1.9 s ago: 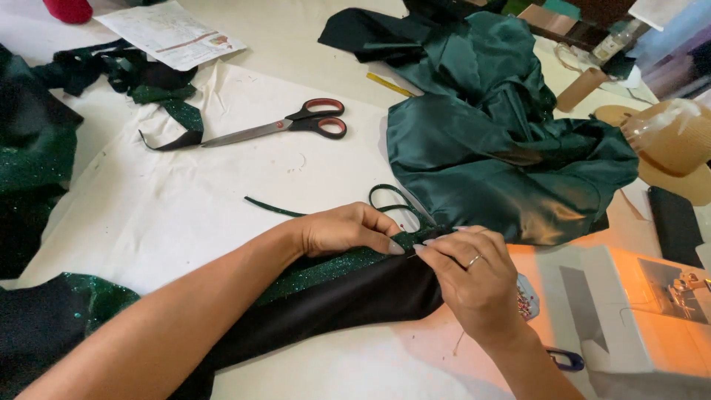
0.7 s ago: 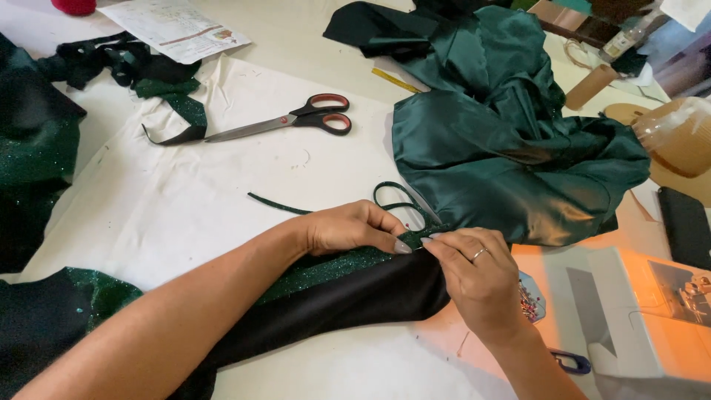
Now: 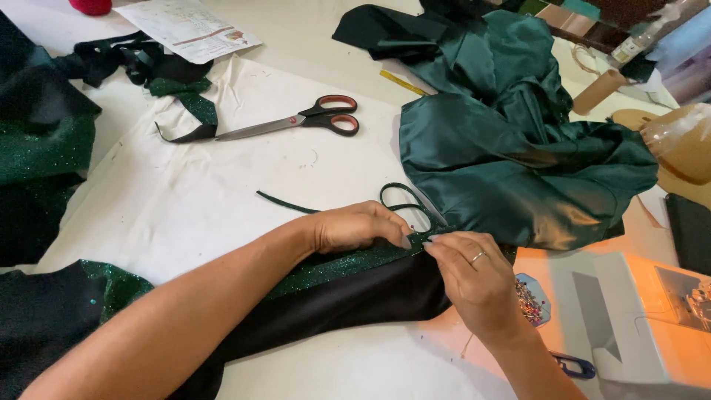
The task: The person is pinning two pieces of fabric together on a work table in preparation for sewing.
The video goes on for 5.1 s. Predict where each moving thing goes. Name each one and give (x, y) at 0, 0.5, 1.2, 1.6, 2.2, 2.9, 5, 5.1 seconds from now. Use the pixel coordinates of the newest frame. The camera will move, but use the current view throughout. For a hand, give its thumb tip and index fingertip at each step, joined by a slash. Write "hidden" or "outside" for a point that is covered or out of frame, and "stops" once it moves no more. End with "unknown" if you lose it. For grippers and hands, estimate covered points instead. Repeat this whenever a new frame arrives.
left hand: (409, 244)/(405, 249) (402, 248)/(403, 252) (401, 245)/(401, 251) (400, 250)/(405, 255) (399, 255)/(412, 257) (405, 255)/(411, 260) (403, 244)/(389, 243) (400, 246)/(389, 247)
right hand: (435, 244)/(430, 245) (431, 243)/(428, 244) (431, 242)/(427, 242) (434, 248)/(426, 243) (426, 259)/(425, 247) (423, 266)/(424, 275) outside/(666, 309) (517, 279)/(510, 274)

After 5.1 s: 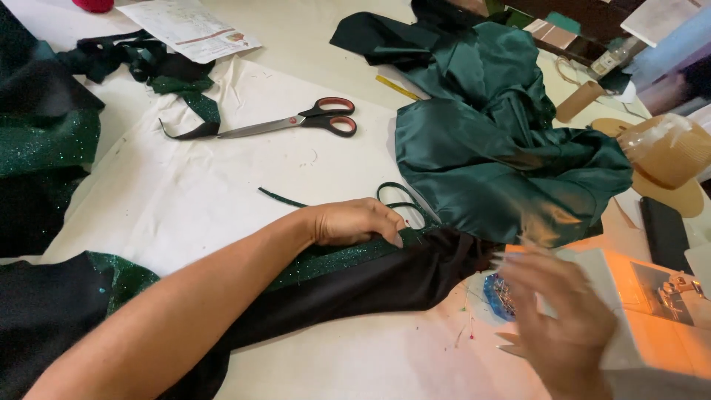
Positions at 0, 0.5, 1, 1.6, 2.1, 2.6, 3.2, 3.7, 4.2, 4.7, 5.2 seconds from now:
sewing needle with dark thread: hidden (416, 244) (415, 242) (413, 242) (415, 243) (413, 242) (414, 243) (413, 243) (409, 248) (402, 249) (436, 242)
left hand: (401, 243)/(390, 244) (401, 244)/(407, 247) (398, 243)/(408, 246) (397, 243)/(406, 245) (398, 250)/(398, 254) (395, 242)/(392, 242) (393, 246)/(383, 244) (394, 247)/(392, 250) (394, 250)/(392, 253) (394, 250)/(394, 253) (399, 236)/(398, 244)
right hand: (512, 274)/(505, 269) (431, 240)/(423, 239) (429, 238)/(421, 237) (428, 239)/(419, 236) (424, 243)/(420, 240) (418, 246)/(416, 243) (421, 247)/(417, 243) (420, 247)/(416, 245) (415, 252)/(414, 248) (398, 261)/(414, 250) (461, 263)/(458, 259)

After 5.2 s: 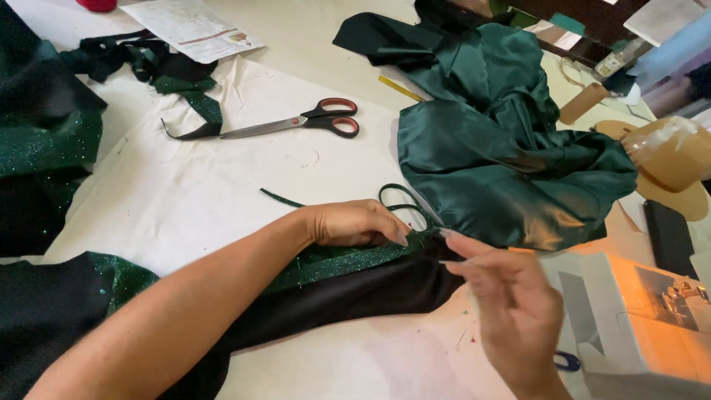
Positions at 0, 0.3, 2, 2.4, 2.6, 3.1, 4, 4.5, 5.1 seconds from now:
black and green glitter fabric piece: (338, 281) (339, 283) (342, 284) (353, 284) stops
sewing needle with dark thread: (443, 247) (558, 295) hidden (426, 361) (373, 338) stops
left hand: (404, 240)/(403, 247) (400, 252)/(409, 253) (409, 262)/(420, 254) (401, 258)/(415, 255) (399, 258)/(415, 254) (405, 258)/(421, 251) stops
right hand: (470, 270)/(466, 266) (615, 288)/(634, 271) unknown

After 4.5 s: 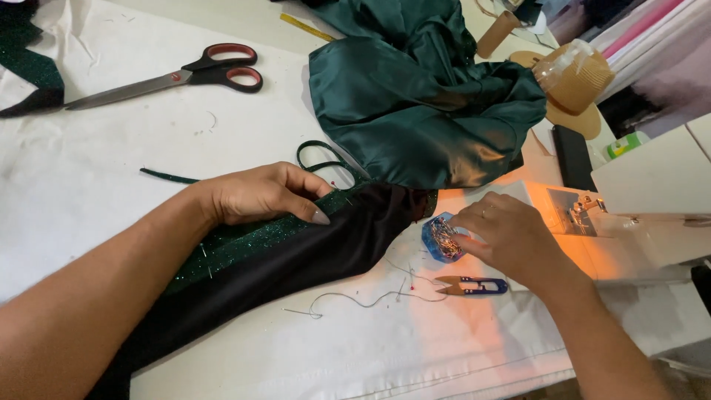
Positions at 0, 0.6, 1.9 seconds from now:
right hand: (454, 233)/(454, 227) (418, 268)/(423, 266) (409, 282)/(396, 275)

